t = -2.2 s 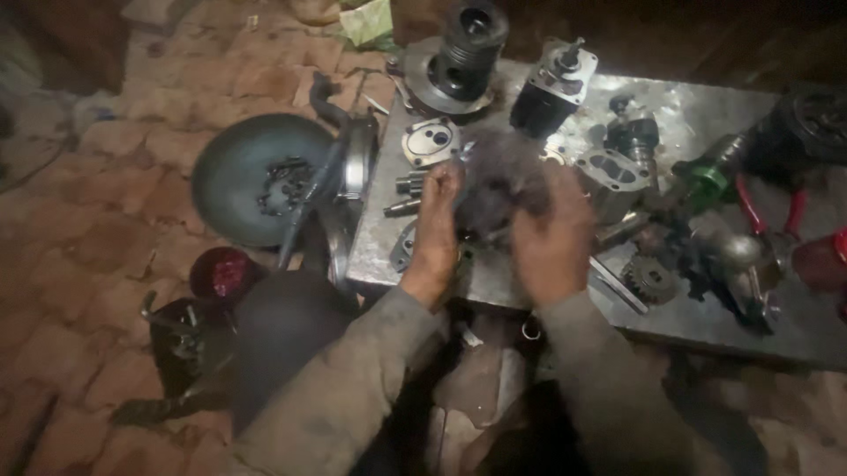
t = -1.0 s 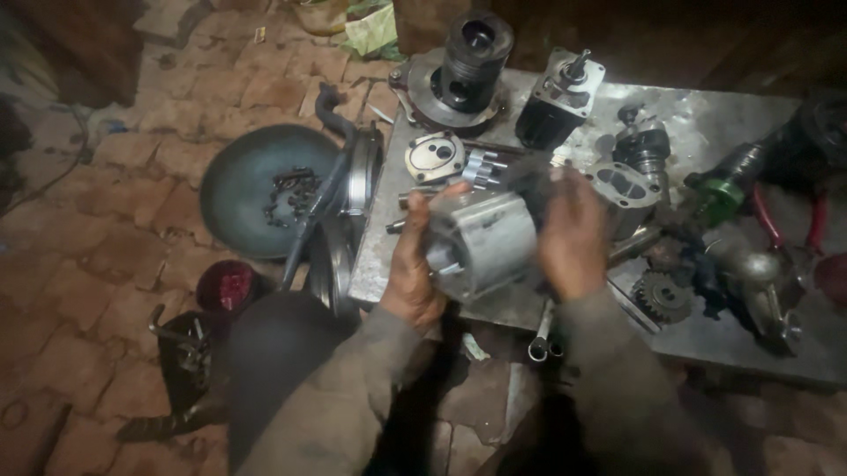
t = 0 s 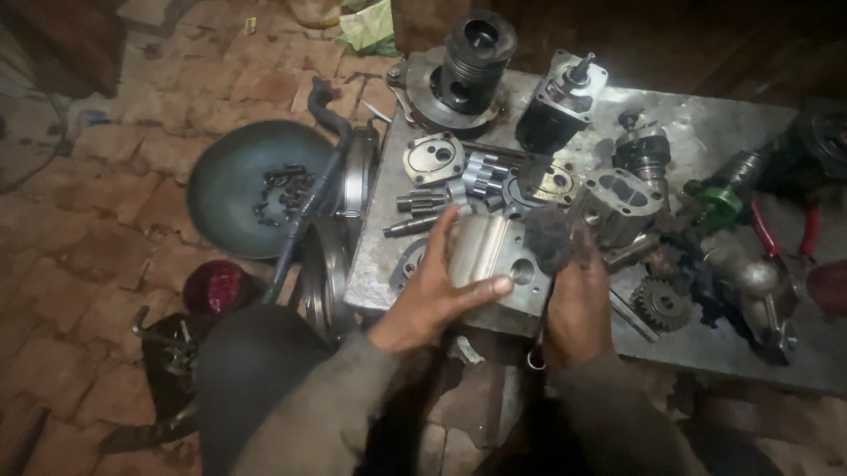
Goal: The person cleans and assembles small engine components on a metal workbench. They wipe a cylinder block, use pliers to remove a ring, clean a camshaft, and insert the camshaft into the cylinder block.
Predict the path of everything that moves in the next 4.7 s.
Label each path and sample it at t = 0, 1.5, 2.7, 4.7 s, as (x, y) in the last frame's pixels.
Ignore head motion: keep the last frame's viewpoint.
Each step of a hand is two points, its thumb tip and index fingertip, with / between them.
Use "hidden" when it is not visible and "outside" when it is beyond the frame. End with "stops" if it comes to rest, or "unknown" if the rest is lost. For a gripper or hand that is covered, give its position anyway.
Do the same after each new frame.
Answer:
metal cylinder block with figure-eight bore: (498, 262) (500, 302) (550, 283) (554, 267)
dark cleaning rag: (551, 235) (508, 266) (672, 308) (650, 273)
red-handled pliers: (786, 241) (786, 241) (786, 241) (717, 187)
figure-eight metal bushing: (459, 196) (459, 196) (459, 196) (448, 212)
left hand: (507, 289)/(455, 204) (519, 346)/(474, 232) (576, 327)/(517, 247) (454, 234)/(448, 188)
right hand: (560, 243)/(540, 223) (521, 282)/(502, 239) (657, 329)/(686, 291) (713, 260)/(703, 270)

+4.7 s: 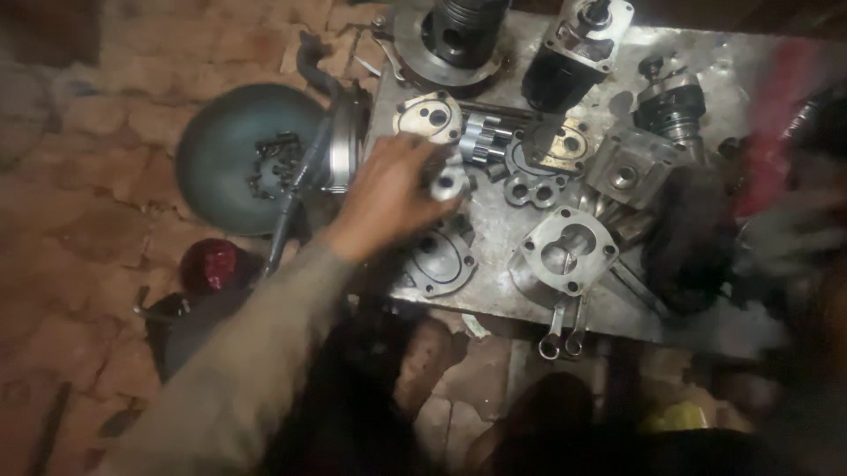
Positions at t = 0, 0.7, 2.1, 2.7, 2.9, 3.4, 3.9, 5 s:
red-handled pliers: (768, 139) (506, 220) (525, 206) (507, 198) (508, 197) (484, 215) (507, 184) (516, 185)
figure-eight metal bushing: (447, 178) (459, 148) stops
left hand: (454, 204)/(446, 151) (422, 231)/(413, 179) (434, 310)/(425, 224) (432, 305)/(426, 228) (430, 304)/(427, 228) (429, 297)/(429, 227) (435, 304)/(434, 225) (439, 303)/(440, 224)
right hand: (757, 233)/(743, 242) (509, 257)/(519, 251) (562, 169)/(539, 198) (540, 163)/(518, 202) (542, 163)/(523, 194) (492, 208)/(493, 221) (526, 152)/(520, 180) (531, 156)/(530, 172)

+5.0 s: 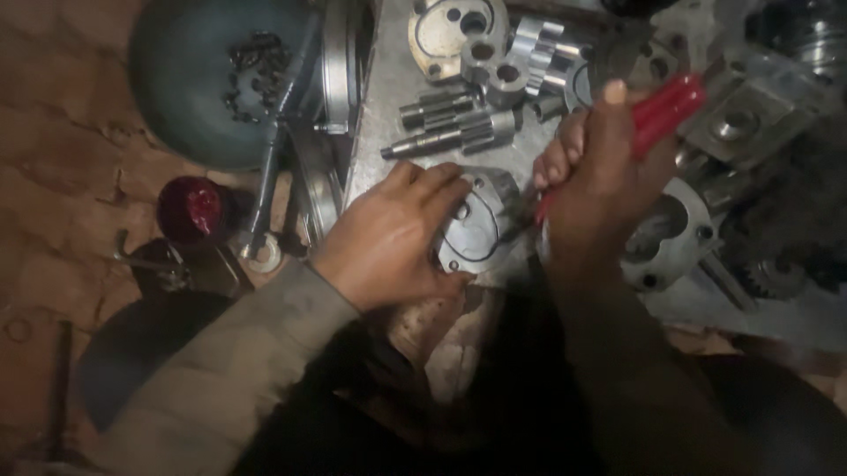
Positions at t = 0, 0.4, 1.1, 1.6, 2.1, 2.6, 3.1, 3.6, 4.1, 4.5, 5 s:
red-handled pliers: (609, 159) (590, 158) (608, 158) (802, 205) outside outside outside hidden hidden hidden hidden
thin black sealing ring: (468, 227) (466, 231) (469, 233) (473, 241) (469, 205) (515, 208) (567, 235) (556, 279) (547, 285) stops
left hand: (457, 282)/(462, 179) (454, 284)/(457, 180) (462, 247)/(464, 194) (454, 231)/(460, 218) (472, 215)/(465, 192) (558, 218)/(551, 196) (590, 267)/(588, 235) (567, 286)/(585, 258) (551, 285)/(569, 255) (565, 302)/(569, 260) (552, 284)/(560, 265)
right hand: (615, 88)/(605, 111) (629, 72)/(608, 109) (619, 74)/(597, 112) (798, 67)/(789, 87) outside outside (638, 266)/(608, 242) (591, 259)/(586, 270) (591, 257)/(584, 276) (591, 257)/(578, 281) (586, 254)/(569, 284)

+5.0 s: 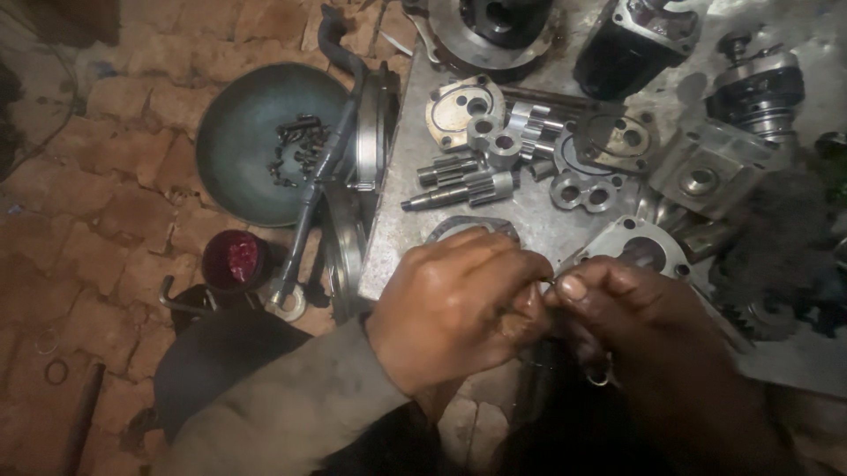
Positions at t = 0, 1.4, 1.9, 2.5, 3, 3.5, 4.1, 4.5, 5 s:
thin black sealing ring: (543, 323) (535, 332) (525, 326) (523, 321) (524, 319) (528, 319) (538, 329) (524, 319) (529, 319)
left hand: (532, 296)/(535, 278) (536, 311)/(544, 283) (538, 313)/(539, 288) (533, 306)/(537, 288) (530, 308)/(532, 290) (528, 315)/(537, 288) (527, 303)/(527, 276) (538, 303)/(530, 283) (527, 308)/(524, 291)
right hand: (570, 287)/(559, 314) (577, 288)/(589, 336) (574, 290)/(581, 335) (575, 289)/(586, 337) (578, 284)/(590, 338) (578, 286)/(588, 336) (580, 291)/(572, 320) stops

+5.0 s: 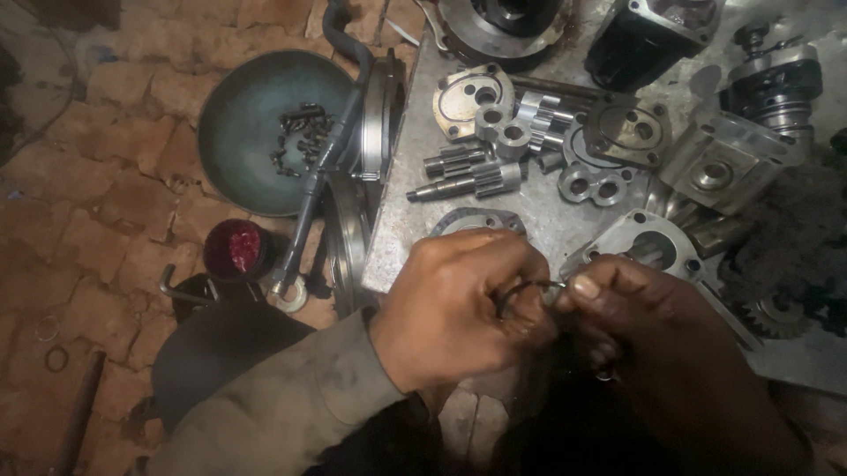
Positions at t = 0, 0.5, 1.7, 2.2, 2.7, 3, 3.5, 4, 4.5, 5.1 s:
thin black sealing ring: (535, 312) (536, 312) (538, 322) (549, 321) (551, 305) (545, 307) (543, 307) (541, 314) (536, 308) (537, 283)
left hand: (534, 301)/(531, 284) (545, 297)/(553, 268) (547, 313)/(550, 279) (532, 282)/(531, 258) (537, 294)/(544, 283) (526, 295)/(534, 291) (532, 301)/(540, 296) (534, 299)/(543, 293) (528, 284)/(541, 289) (532, 255)/(542, 265)
right hand: (586, 283)/(573, 312) (588, 279)/(571, 309) (583, 280)/(582, 323) (603, 278)/(586, 312) (571, 290)/(570, 286) (568, 303)/(564, 297) (573, 316)/(570, 276) (575, 308)/(570, 284) (559, 299)/(564, 285) (565, 279)/(564, 254)

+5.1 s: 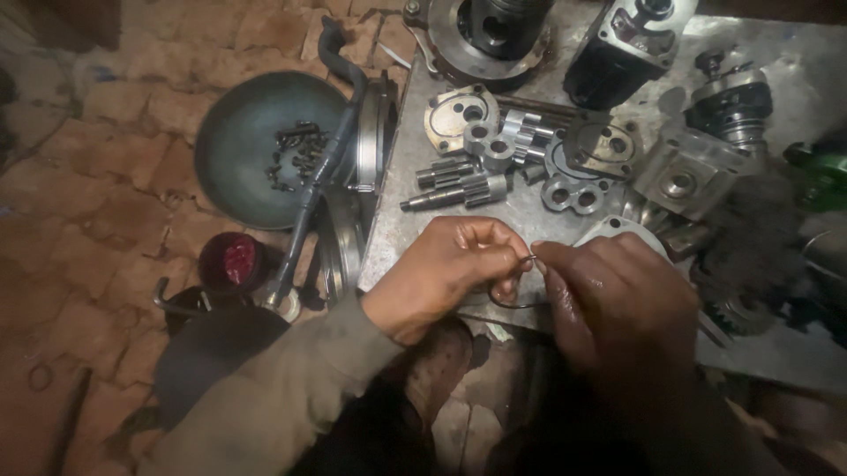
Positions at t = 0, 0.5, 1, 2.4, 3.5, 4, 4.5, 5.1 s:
thin black sealing ring: (521, 282) (522, 281) (523, 284) (530, 300) (530, 287) (529, 293) (535, 285) (524, 293)
left hand: (516, 256)/(525, 266) (516, 255)/(522, 266) (515, 259)/(524, 267) (512, 267)/(525, 275) (520, 277)/(521, 278) (512, 252)/(523, 272) (509, 254)/(518, 267) (517, 265)/(524, 275)
right hand: (547, 277)/(545, 253) (542, 275)/(540, 252) (546, 269)/(542, 260) (547, 276)/(542, 268) (557, 282)/(546, 260) (549, 271)/(545, 257) (559, 264)/(557, 254) (557, 269)/(550, 256)

